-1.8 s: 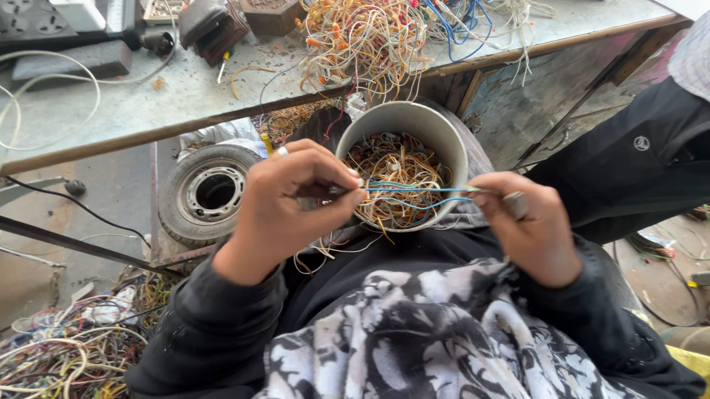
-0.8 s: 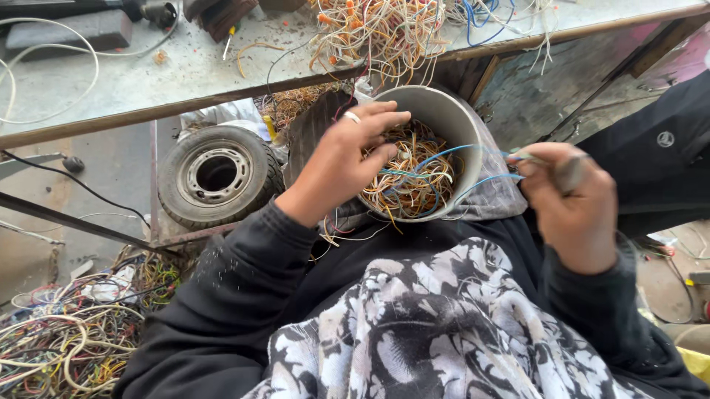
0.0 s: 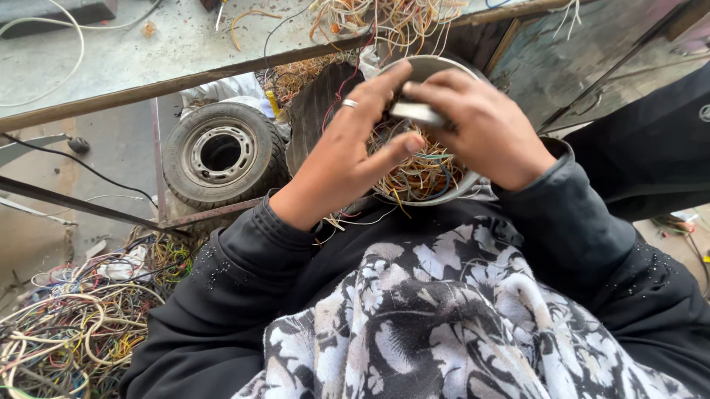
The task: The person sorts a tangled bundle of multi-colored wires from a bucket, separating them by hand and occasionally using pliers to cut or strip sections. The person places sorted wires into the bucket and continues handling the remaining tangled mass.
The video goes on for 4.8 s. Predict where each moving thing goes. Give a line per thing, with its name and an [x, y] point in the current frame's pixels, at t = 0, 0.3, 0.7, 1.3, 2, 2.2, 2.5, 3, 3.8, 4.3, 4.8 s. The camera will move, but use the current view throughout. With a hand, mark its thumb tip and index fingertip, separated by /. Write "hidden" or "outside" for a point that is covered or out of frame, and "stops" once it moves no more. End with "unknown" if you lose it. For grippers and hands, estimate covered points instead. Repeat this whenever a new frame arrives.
grey plastic bucket: [425, 131] [425, 131] [425, 131] [425, 131] [425, 131] [425, 131] [425, 131] [425, 131] [425, 131] [425, 131] [399, 133]
tangled bundle of yellow and white wires: [416, 164] [416, 164] [416, 164] [435, 149] [439, 102] [442, 108] [427, 139] [432, 115] [435, 133] [423, 134] [401, 141]
small metal wire cutter: [417, 113] [489, 104] [520, 129] [548, 126] [543, 133] [544, 132] [543, 131] [548, 133] [544, 123] hidden hidden
left hand: [418, 145]/[402, 65] [429, 158]/[426, 78] [400, 108]/[420, 98] [447, 163]/[442, 97] [412, 85]/[445, 51] [411, 100]/[447, 70] [429, 187]/[452, 124] [410, 102]/[420, 78] [405, 156]/[430, 95] [410, 136]/[417, 56] [365, 158]/[360, 136]
right hand: [429, 127]/[411, 85] [460, 116]/[451, 81] [491, 133]/[477, 115] [511, 132]/[498, 119] [510, 136]/[495, 123] [508, 136]/[495, 124] [508, 135]/[495, 124] [512, 135]/[497, 124] [515, 127]/[507, 110] [470, 168]/[468, 140] [420, 167]/[412, 106]

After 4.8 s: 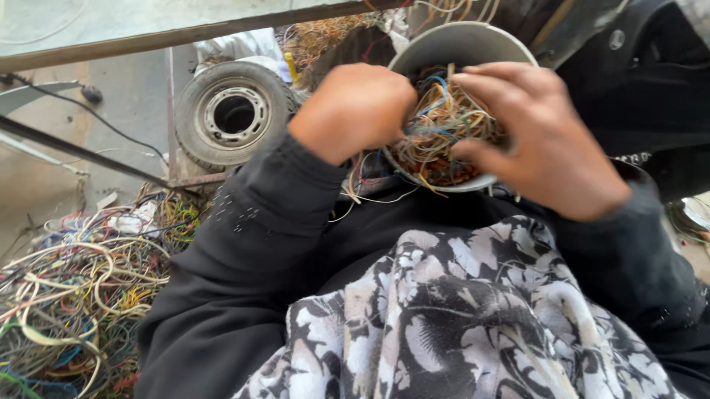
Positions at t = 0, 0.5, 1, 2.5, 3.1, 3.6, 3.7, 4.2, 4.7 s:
grey plastic bucket: [461, 107] [448, 115] [448, 116] [450, 118] [452, 110] [453, 122] [450, 120] [451, 119] [457, 119]
tangled bundle of yellow and white wires: [447, 120] [453, 118] [441, 135] stops
twisted red and black wire: [383, 61] [355, 70] [351, 68] [407, 97] [457, 94] [411, 101] [404, 99] [403, 99] [411, 98]
left hand: [399, 137]/[396, 113] [372, 124]/[386, 96] [386, 150]/[373, 107] [365, 147]/[364, 127] [464, 132]/[455, 106] [368, 103]/[368, 96] [373, 99]/[375, 97] [374, 137]/[374, 131] [341, 129]/[338, 122]
right hand: [464, 151]/[466, 82] [500, 93]/[470, 76] [499, 130]/[474, 95] [495, 122]/[472, 107] [516, 98]/[497, 87] [507, 106]/[490, 96] [505, 112]/[488, 99] [505, 108]/[488, 94] [512, 109]/[494, 93]

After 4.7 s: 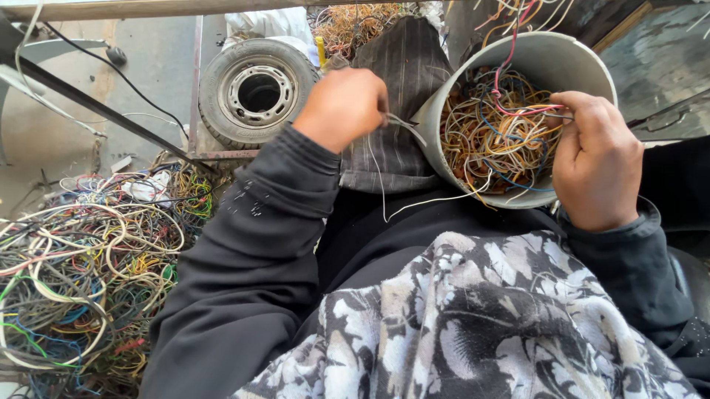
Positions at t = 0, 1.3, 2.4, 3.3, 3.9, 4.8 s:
grey plastic bucket: [521, 120] [507, 122] [514, 121] stops
tangled bundle of yellow and white wires: [499, 133] [499, 133] [509, 121] [504, 144] stops
twisted red and black wire: [497, 91] [505, 73] [598, 48] [520, 32] [521, 91] [580, 76]
left hand: [381, 116]/[378, 109] [403, 167]/[408, 152] [511, 189]/[503, 149] [515, 55]/[518, 65] [496, 49]/[530, 3] outside
right hand: [576, 116]/[561, 97] [576, 111]/[576, 79] [649, 104]/[647, 82] [541, 149]/[538, 83] [535, 100]/[514, 73] [591, 188]/[601, 184]

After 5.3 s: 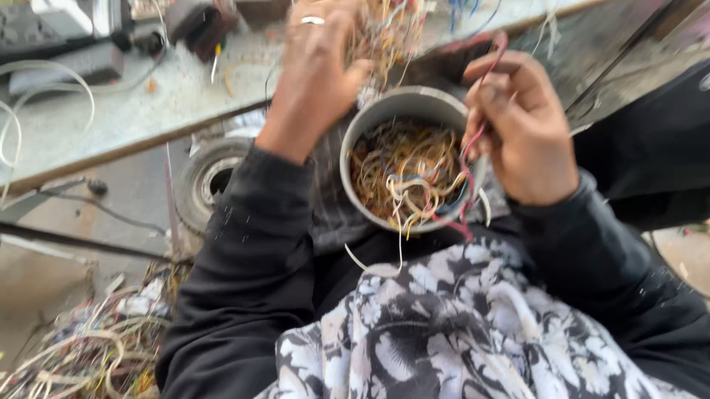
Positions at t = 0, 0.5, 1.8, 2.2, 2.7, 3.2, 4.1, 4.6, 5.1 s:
tangled bundle of yellow and white wires: [409, 173] [409, 173] [400, 149] [417, 155] [414, 169] [407, 171] [411, 176] [410, 184] [410, 184]
heap of white and orange wires with connectors: [383, 28] [348, 45] stops
left hand: [368, 67]/[360, 3] [449, 147]/[458, 131] [249, 119]/[208, 57] [405, 310]/[418, 265] [377, 136]/[380, 132] [396, 152]/[400, 136] [399, 156]/[406, 138] [412, 157]/[413, 147] [409, 157]/[408, 149]
right hand: [482, 84]/[473, 69] [467, 111]/[456, 60] [416, 204]/[390, 146] [448, 137]/[425, 126] [443, 176]/[427, 167] [436, 189]/[420, 163] [440, 159]/[428, 142] [427, 162]/[432, 155] [424, 159]/[427, 147]

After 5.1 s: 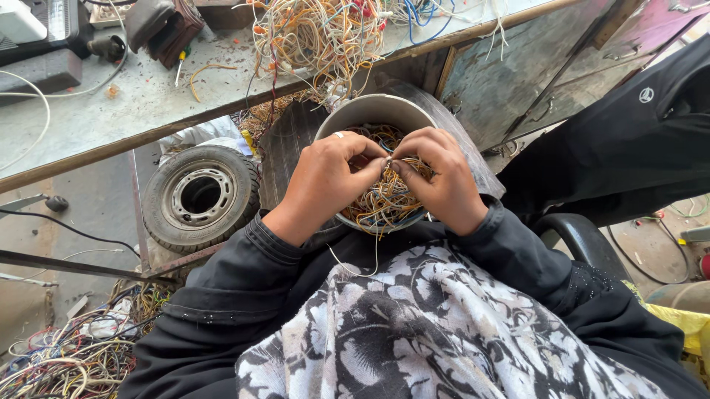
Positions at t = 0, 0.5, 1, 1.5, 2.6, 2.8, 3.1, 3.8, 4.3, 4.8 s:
left hand: [381, 164]/[380, 157] [381, 164]/[379, 159] [382, 166]/[380, 162] [385, 161]/[375, 153] [384, 165]/[387, 160] [383, 160]/[377, 154] [377, 153]/[380, 145] [381, 161]/[382, 150] [381, 139]/[389, 132] [390, 153]/[393, 135]

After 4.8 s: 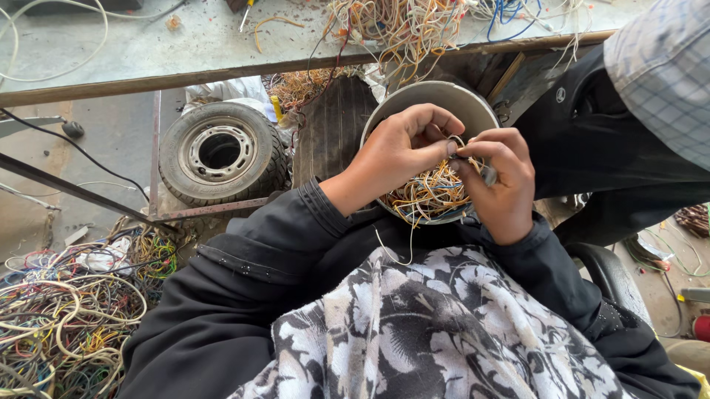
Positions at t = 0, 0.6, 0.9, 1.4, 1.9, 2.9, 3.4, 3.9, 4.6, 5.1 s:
tangled bundle of yellow and white wires: [428, 186] [434, 182] [419, 169] [420, 159] [459, 130] [487, 113] [494, 130] [467, 137] [487, 155] [488, 157]
left hand: [453, 146]/[458, 128] [434, 153]/[427, 143] [399, 187]/[383, 157] [448, 228]/[441, 189] [464, 170]/[437, 73] [439, 150]/[444, 77] [440, 164]/[448, 150] [448, 134]/[466, 112] [410, 179]/[403, 158] [400, 165]/[401, 163]
right hand: [458, 164]/[467, 150] [483, 151]/[467, 148] [421, 201]/[431, 135] [446, 186]/[422, 149] [470, 131]/[459, 118] [471, 117]/[495, 85] [492, 126]/[517, 107] [445, 159]/[484, 92] [465, 147]/[494, 124] [464, 154]/[493, 127]

